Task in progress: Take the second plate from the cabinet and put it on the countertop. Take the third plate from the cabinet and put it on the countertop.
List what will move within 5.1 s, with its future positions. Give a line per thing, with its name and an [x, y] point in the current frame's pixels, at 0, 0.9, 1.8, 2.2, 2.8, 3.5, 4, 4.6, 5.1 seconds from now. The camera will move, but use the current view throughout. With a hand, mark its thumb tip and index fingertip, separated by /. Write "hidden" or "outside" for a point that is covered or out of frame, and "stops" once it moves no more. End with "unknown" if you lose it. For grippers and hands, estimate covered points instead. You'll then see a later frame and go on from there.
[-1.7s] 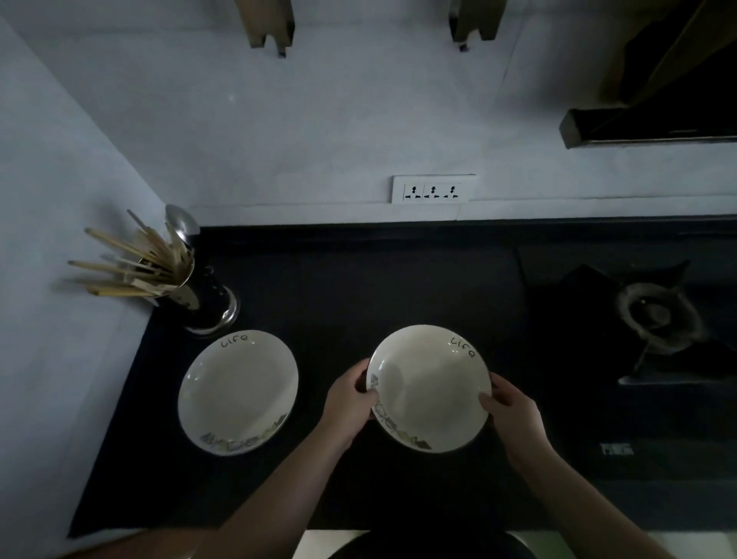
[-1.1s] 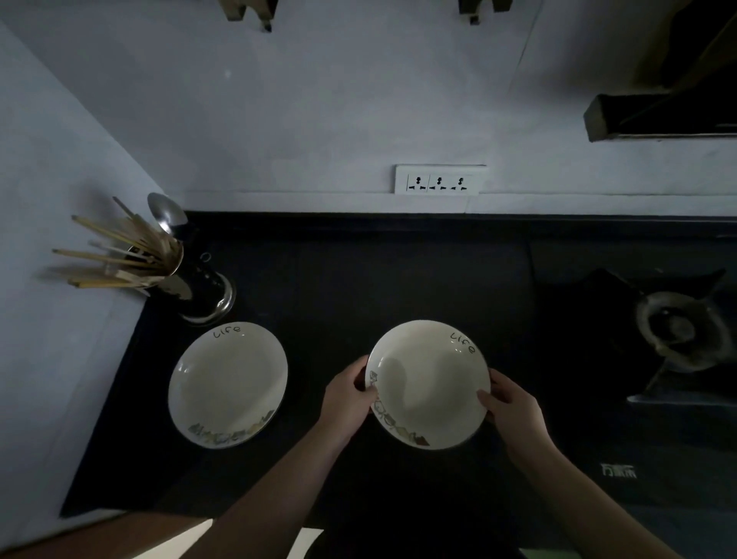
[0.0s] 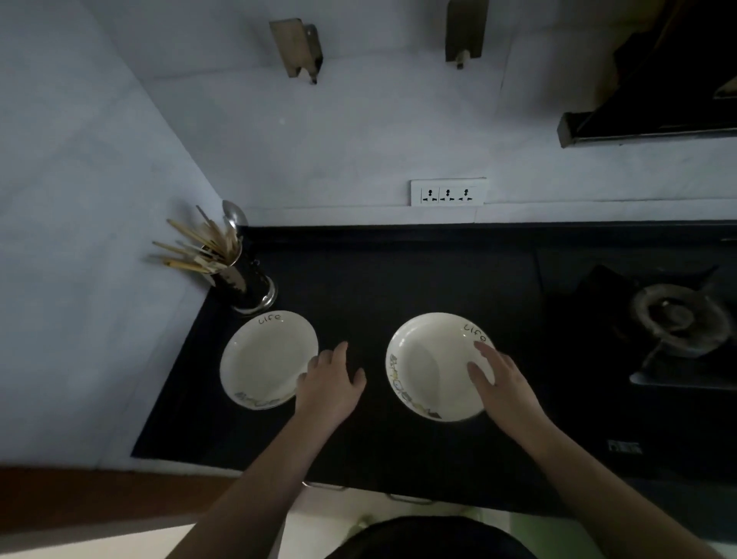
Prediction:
left hand: [362, 367]/[343, 339] [394, 513]/[411, 448] unknown
right hand: [465, 365]/[472, 341] outside unknown

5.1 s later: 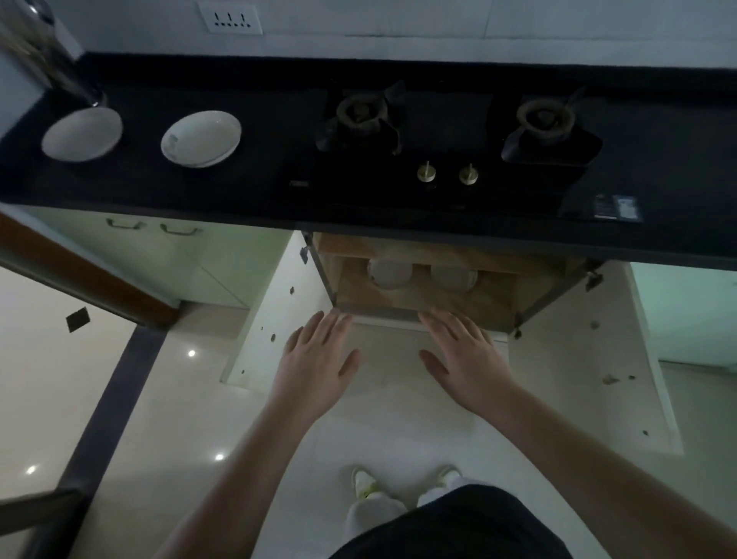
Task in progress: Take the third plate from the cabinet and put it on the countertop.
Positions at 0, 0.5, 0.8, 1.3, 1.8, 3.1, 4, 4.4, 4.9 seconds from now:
white plate with colorful cartoon rim: [389, 272] [389, 272] [389, 272] [389, 272] [389, 273] [385, 291] [369, 366] [460, 429] outside
left hand: [356, 349]/[346, 321] [361, 302]/[354, 279] [377, 298]/[370, 283] [376, 298]/[371, 286] [376, 281]/[372, 271] [370, 304]/[371, 297] [325, 389]/[324, 357] [401, 464]/[397, 412] [700, 535]/[708, 468]
right hand: [422, 350]/[425, 312] [413, 313]/[415, 287] [408, 302]/[408, 282] [399, 294]/[398, 277] [404, 276]/[406, 262] [407, 301]/[402, 295] [414, 387]/[411, 355] [515, 449]/[516, 408] outside

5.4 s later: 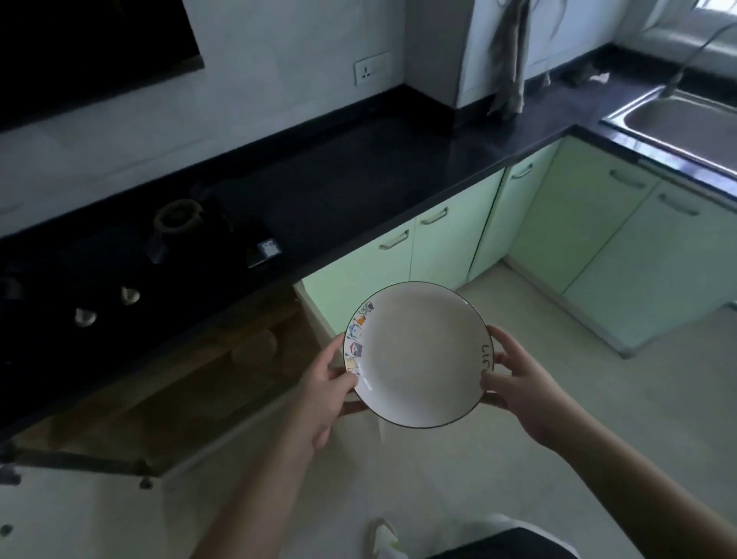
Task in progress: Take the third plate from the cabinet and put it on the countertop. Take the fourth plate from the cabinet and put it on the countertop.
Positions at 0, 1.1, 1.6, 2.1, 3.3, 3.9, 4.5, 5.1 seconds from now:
white plate with colorful cartoon rim: [418, 354] [424, 221] [365, 188] [350, 182] [314, 192] [314, 192] stops
left hand: [359, 378]/[359, 336] [392, 234]/[380, 213] [337, 203]/[328, 181] [332, 191]/[315, 187] [292, 204]/[279, 198] [287, 200]/[270, 201] [298, 188]/[293, 181] [363, 241]/[335, 244]
right hand: [475, 379]/[474, 328] [468, 217]/[461, 188] [399, 181]/[391, 165] [373, 167]/[368, 158] [340, 181]/[335, 169] [346, 173]/[346, 174] [375, 157]/[372, 167] [407, 188]/[394, 182]

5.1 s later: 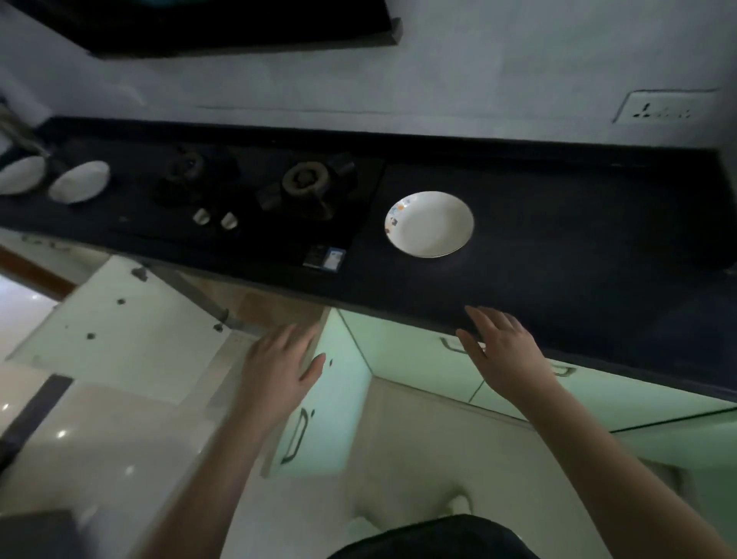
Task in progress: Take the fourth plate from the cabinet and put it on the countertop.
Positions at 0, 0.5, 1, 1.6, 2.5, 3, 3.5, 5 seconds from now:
left hand: [319, 355]/[311, 327] [87, 551]/[76, 504] outside outside [1, 384]/[22, 365] [78, 345]/[105, 323] [185, 318]/[198, 301] [302, 306]/[306, 298]
right hand: [460, 331]/[470, 305] [253, 452]/[266, 406] outside [77, 495]/[100, 455] [51, 384]/[84, 357] [103, 364]/[135, 341] [207, 322]/[220, 303] [327, 319]/[334, 305]

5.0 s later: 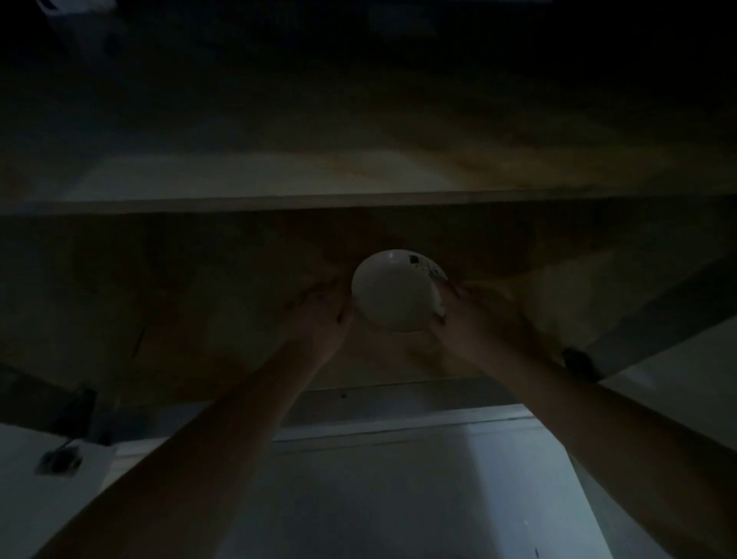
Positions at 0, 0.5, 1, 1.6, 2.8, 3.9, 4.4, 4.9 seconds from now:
white plate with brown cartoon rim: [398, 290] [399, 292] [398, 298] [381, 315] hidden hidden hidden hidden
left hand: [349, 300]/[343, 280] [337, 296]/[341, 295] [349, 293]/[367, 302] [352, 339]/[348, 320] unknown
right hand: [431, 313]/[434, 274] [443, 303]/[447, 291] [436, 311]/[441, 292] [405, 335]/[423, 302] unknown

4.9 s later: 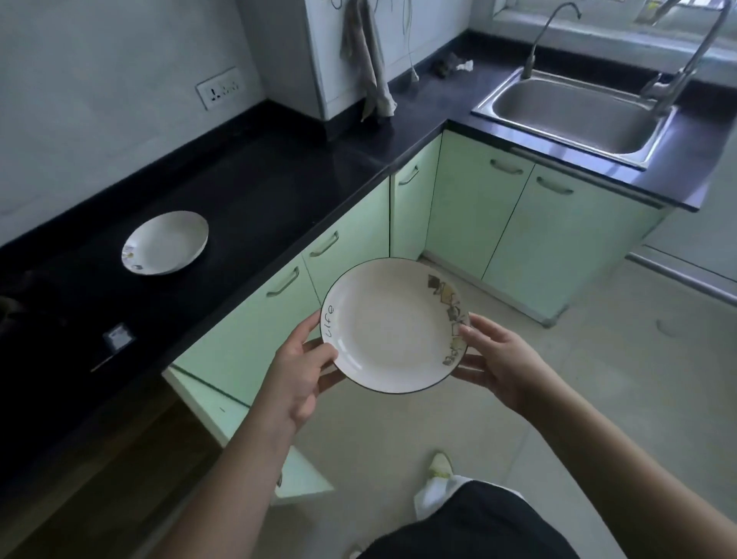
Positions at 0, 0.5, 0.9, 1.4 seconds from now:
white plate with brown cartoon rim: [395, 325] [362, 230] [291, 199] [274, 182]
left hand: [335, 358]/[333, 313] [319, 262]/[308, 230] [259, 229]/[247, 203] [251, 207]/[236, 190]
right hand: [458, 330]/[445, 320] [412, 221]/[401, 216] [333, 186]/[324, 184] [304, 169]/[298, 168]

